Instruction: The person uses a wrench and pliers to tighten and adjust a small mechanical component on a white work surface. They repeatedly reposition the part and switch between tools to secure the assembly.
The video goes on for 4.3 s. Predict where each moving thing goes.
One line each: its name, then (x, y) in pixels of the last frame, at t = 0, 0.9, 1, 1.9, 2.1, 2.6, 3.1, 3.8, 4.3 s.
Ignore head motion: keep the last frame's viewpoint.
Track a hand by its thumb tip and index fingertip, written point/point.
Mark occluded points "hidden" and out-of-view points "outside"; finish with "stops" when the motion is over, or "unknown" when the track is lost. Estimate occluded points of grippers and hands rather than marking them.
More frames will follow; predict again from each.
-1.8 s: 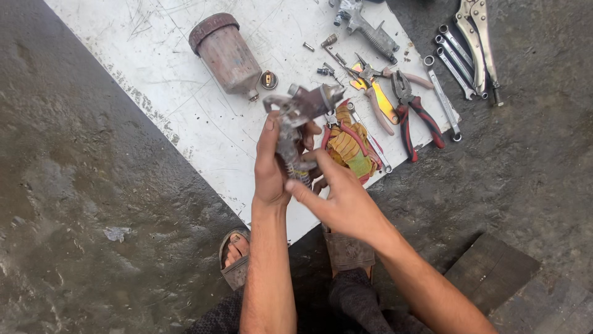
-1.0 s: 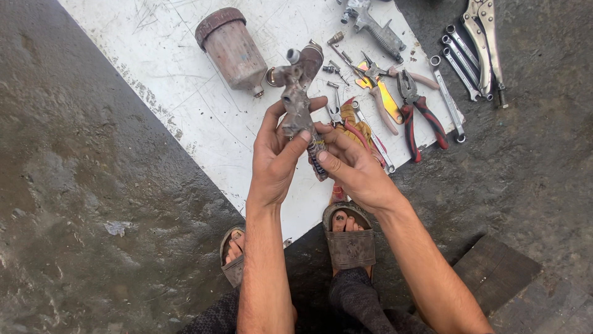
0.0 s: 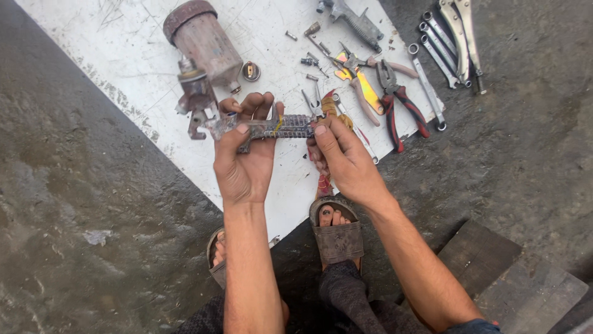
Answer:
paint-stained spray gun body: (243, 126) (302, 110) (303, 109) (293, 90) (307, 94) (276, 94) (277, 90) (263, 84) (281, 83)
long silver ring wrench: (427, 87) (427, 87) (427, 87) (400, 71) (404, 69) (436, 70) (364, 138) (353, 133) (370, 130)
left hand: (249, 128)/(236, 105) (311, 155)/(314, 56) (308, 152)/(306, 79) (307, 95)/(296, 96) (319, 106)/(310, 94) (313, 118)/(315, 84) (308, 110)/(309, 83) (318, 113)/(309, 73) (308, 99)/(305, 81)
right hand: (319, 128)/(309, 149) (316, 105)/(311, 103) (320, 104)/(317, 100) (405, 85)/(410, 73) (406, 83)/(412, 71) (438, 87)/(440, 84) (370, 135)/(364, 154) (356, 129)/(344, 150) (372, 141)/(349, 138)

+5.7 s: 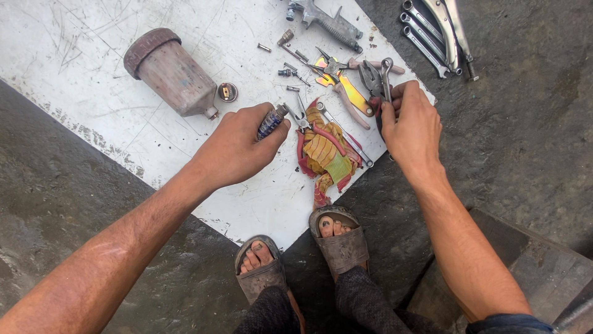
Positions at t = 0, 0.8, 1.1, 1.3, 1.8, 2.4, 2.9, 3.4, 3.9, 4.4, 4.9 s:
paint-stained spray gun body: (268, 125) (278, 128) (279, 133) (282, 137) (274, 137) (276, 143) (278, 148) (276, 149) (275, 144) (230, 168) (215, 170)
long silver ring wrench: (387, 97) (394, 108) stops
flat gold multi-spanner: (350, 92) (350, 92) (350, 92) (350, 92) (350, 92) (350, 87) (343, 92) (335, 108) (357, 141) (356, 260) (334, 267)
left hand: (284, 121)/(273, 140) (291, 128)/(281, 148) (291, 134)/(279, 148) (295, 138)/(281, 148) (288, 138)/(278, 152) (289, 144)/(278, 160) (292, 146)/(279, 163) (291, 149)/(278, 166) (285, 148)/(273, 159) (294, 156)/(276, 145) (278, 149)/(271, 141)
right hand: (387, 108)/(395, 97) (313, 183)/(321, 148) (309, 185)/(317, 164) (324, 162)/(323, 156) (356, 132)/(353, 126) (358, 101)/(354, 94) (334, 105)/(351, 87) (339, 117)/(354, 107) (354, 142)/(360, 145) (344, 188)/(333, 171) (340, 195)/(330, 186)

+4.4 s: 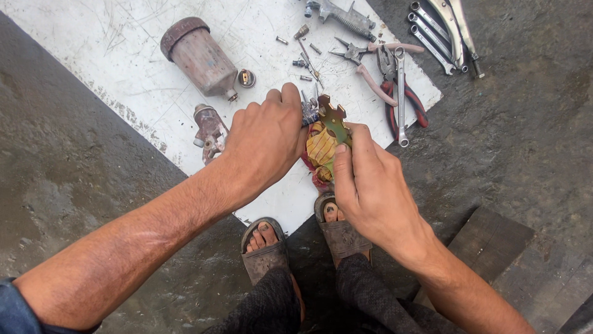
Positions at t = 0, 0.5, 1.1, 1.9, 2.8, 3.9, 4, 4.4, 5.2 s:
paint-stained spray gun body: (246, 132) (233, 134) (246, 139) (239, 132) (237, 126) (222, 132) (222, 132) (221, 138) (221, 131)
flat gold multi-spanner: (337, 128) (329, 138) (332, 123) (340, 135) (341, 143) (339, 135) (335, 137) (321, 135) (313, 127)
left hand: (303, 126)/(288, 115) (289, 119)/(284, 112) (302, 125)/(290, 124) (295, 113)/(278, 116) (292, 115)/(271, 106) (283, 113)/(279, 102) (278, 112)/(279, 102) (277, 111)/(278, 105) (281, 103)/(281, 98)
right hand: (345, 148)/(337, 138) (342, 156)/(334, 153) (339, 138)/(342, 118) (360, 126)/(343, 139) (362, 137)/(319, 152) (339, 146)/(345, 131) (337, 148)/(340, 133) (327, 150)/(328, 132) (310, 139)/(316, 139)

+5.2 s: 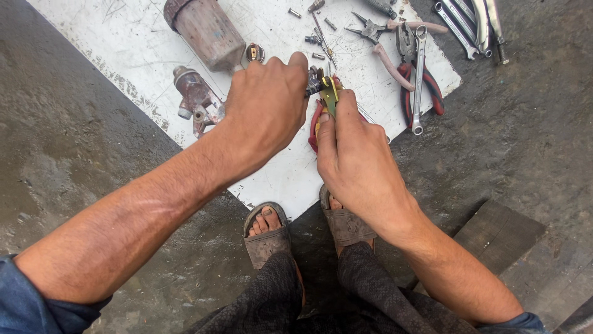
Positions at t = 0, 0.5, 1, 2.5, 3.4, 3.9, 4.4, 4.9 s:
paint-stained spray gun body: (227, 107) (251, 115) (251, 100) (295, 159) (291, 148) stops
flat gold multi-spanner: (332, 104) (321, 116) (324, 108) (325, 134) (337, 129) (331, 123) (333, 123) (353, 147)
left hand: (292, 79)/(292, 74) (296, 104)/(292, 104) (299, 95)/(287, 86) (261, 144)/(238, 134) (302, 94)/(310, 127) (295, 91)/(307, 123) (295, 89)/(311, 124) (295, 92)/(314, 124)
right hand: (324, 119)/(329, 119) (322, 127)/(318, 105) (320, 117)/(319, 91) (314, 133)/(311, 125) (340, 136)/(330, 110) (323, 132)/(332, 111) (333, 132)/(332, 110) (343, 114)/(335, 123)

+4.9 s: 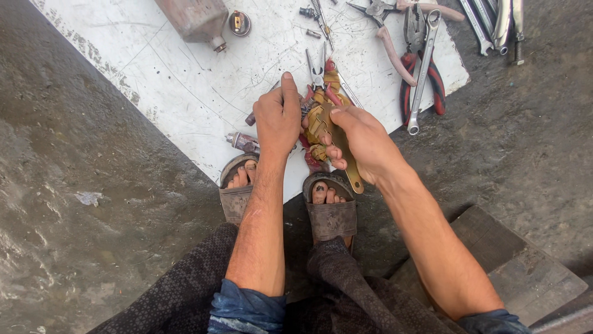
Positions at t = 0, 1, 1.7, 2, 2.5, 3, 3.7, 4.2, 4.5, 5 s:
paint-stained spray gun body: (274, 134) (274, 132) (274, 129) (271, 130) (269, 129) (268, 138) (271, 143) (282, 144) (276, 146) (270, 134)
flat gold multi-spanner: (340, 145) (329, 140) (329, 135) (322, 140) (315, 140) (310, 153) (318, 151) (327, 136) (331, 140) (322, 163)
left hand: (282, 76)/(300, 114) (283, 74)/(294, 112) (304, 77)/(298, 122) (281, 72)/(290, 114) (266, 80)/(281, 114) (271, 100)/(280, 131) (274, 106)/(284, 129) (278, 114)/(289, 138) (277, 114)/(290, 143) (262, 99)/(283, 130)
right hand: (332, 109)/(323, 116) (313, 106)/(315, 110) (314, 106)/(316, 115) (311, 110)/(307, 120) (304, 112)/(300, 124) (303, 134)/(304, 140) (308, 135)/(316, 143) (314, 156)/(331, 150) (320, 157)/(337, 155) (307, 134)/(317, 158)

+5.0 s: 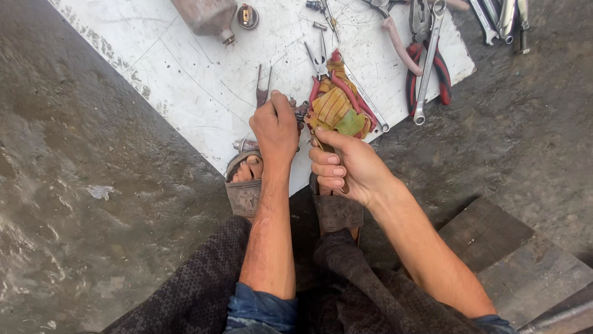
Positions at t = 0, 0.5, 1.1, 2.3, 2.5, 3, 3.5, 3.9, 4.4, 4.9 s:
flat gold multi-spanner: (330, 156) (328, 153) (327, 137) (337, 144) (340, 148) (343, 150) (335, 151) (335, 146) (328, 130) (330, 119)
left hand: (271, 95)/(291, 125) (276, 94)/(291, 125) (275, 93)/(291, 124) (279, 91)/(293, 125) (279, 92)/(294, 125) (278, 86)/(294, 125) (281, 91)/(291, 126) (278, 90)/(292, 126) (278, 91)/(292, 125) (284, 99)/(294, 133)
right hand: (315, 128)/(326, 151) (313, 121)/(314, 137) (315, 121)/(327, 134) (322, 131)/(331, 139) (315, 124)/(328, 137) (321, 131)/(331, 147) (313, 128)/(322, 143) (308, 124)/(323, 138) (311, 129)/(329, 142) (323, 131)/(326, 129)

